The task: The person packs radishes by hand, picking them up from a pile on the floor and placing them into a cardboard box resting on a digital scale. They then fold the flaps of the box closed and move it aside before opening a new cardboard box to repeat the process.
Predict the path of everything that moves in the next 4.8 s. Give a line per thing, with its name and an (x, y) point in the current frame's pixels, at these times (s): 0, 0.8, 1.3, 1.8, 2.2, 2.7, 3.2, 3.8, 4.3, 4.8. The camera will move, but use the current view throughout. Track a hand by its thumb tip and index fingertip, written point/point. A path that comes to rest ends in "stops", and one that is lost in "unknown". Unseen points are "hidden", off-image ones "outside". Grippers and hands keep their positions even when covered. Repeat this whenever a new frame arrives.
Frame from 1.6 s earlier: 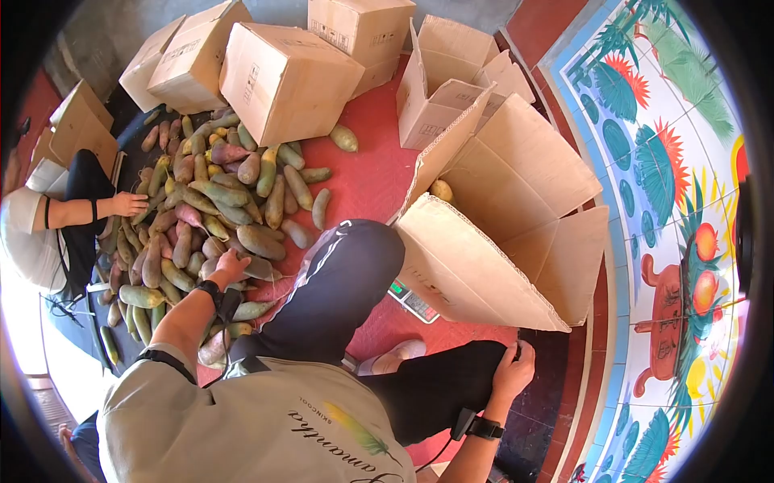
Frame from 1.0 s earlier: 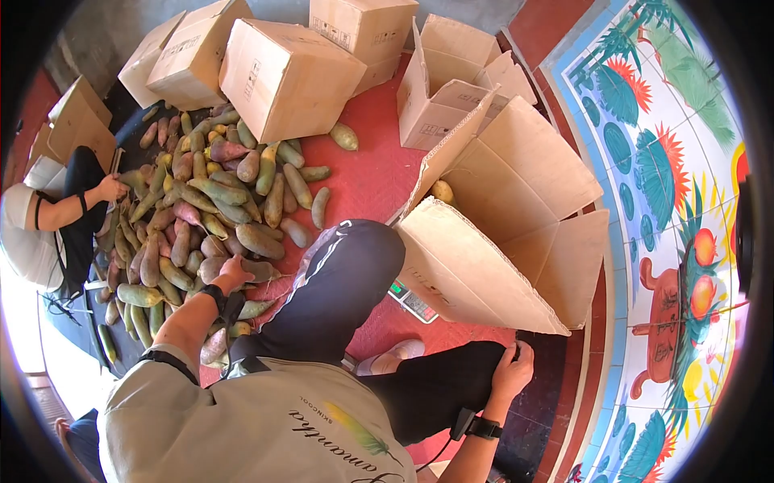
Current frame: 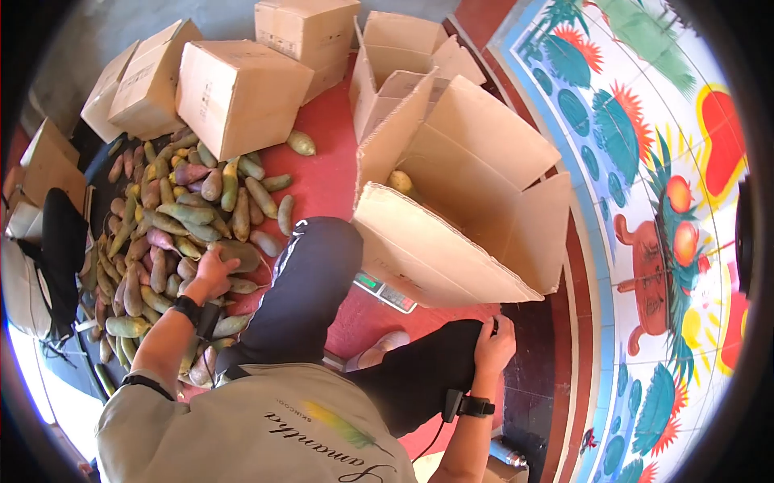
plump green radish with yellow end and thin root: (237, 256) (396, 145) hidden hidden hidden (426, 210) (426, 210) (426, 210) (426, 210) (436, 211)
left hand: (236, 263)/(224, 248) (400, 167)/(409, 125) (423, 177)/(440, 153) (384, 193)/(403, 169) (341, 206)/(348, 178) (374, 211)/(398, 173) (369, 241)/(381, 215) (386, 268)/(379, 241) (477, 218)/(475, 207) (445, 215)/(444, 206)
right hand: (492, 320)/(496, 317) (494, 321)/(496, 324) (495, 321)/(498, 322) (494, 321)/(497, 321) (492, 318)/(496, 316) (489, 315)/(493, 313) (493, 317)/(516, 307) (481, 326)/(496, 319) (474, 331)/(493, 319) (476, 330)/(494, 321)

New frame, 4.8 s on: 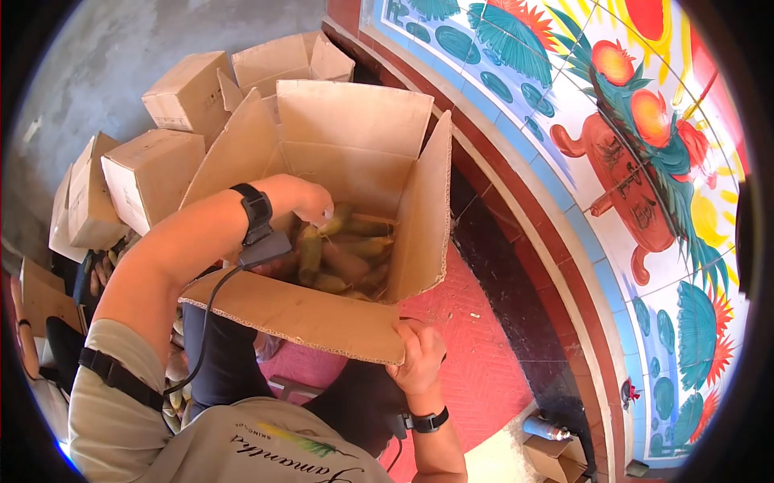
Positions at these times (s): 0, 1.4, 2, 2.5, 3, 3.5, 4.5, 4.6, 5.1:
plump green radish with yellow end and thin root: (334, 220) (325, 223) (101, 211) (108, 279) (132, 342) stops
left hand: (322, 224)/(327, 214) (319, 196)/(323, 206) (52, 166)/(66, 158) (79, 245)/(85, 239) (108, 314)/(113, 312) (125, 338)/(118, 329) (245, 393)/(256, 375) (249, 392)/(262, 373) (258, 400)/(273, 388)
right hand: (382, 341)/(399, 325) (384, 332)/(398, 322) (387, 321)/(399, 312) (394, 321)/(409, 311) (402, 319)/(416, 307) (402, 320)/(417, 309) (409, 325)/(424, 307) (408, 325)/(422, 307) (407, 326)/(417, 306)

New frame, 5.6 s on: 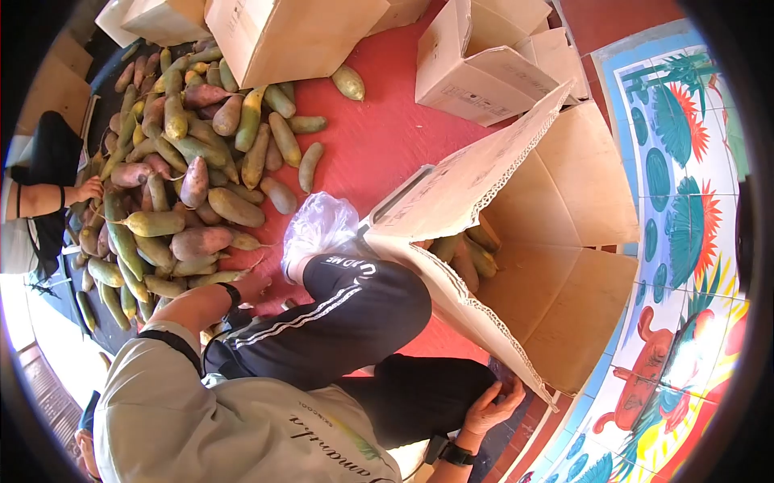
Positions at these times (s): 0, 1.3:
left hand: (259, 299)/(265, 287) (223, 286)/(226, 274)

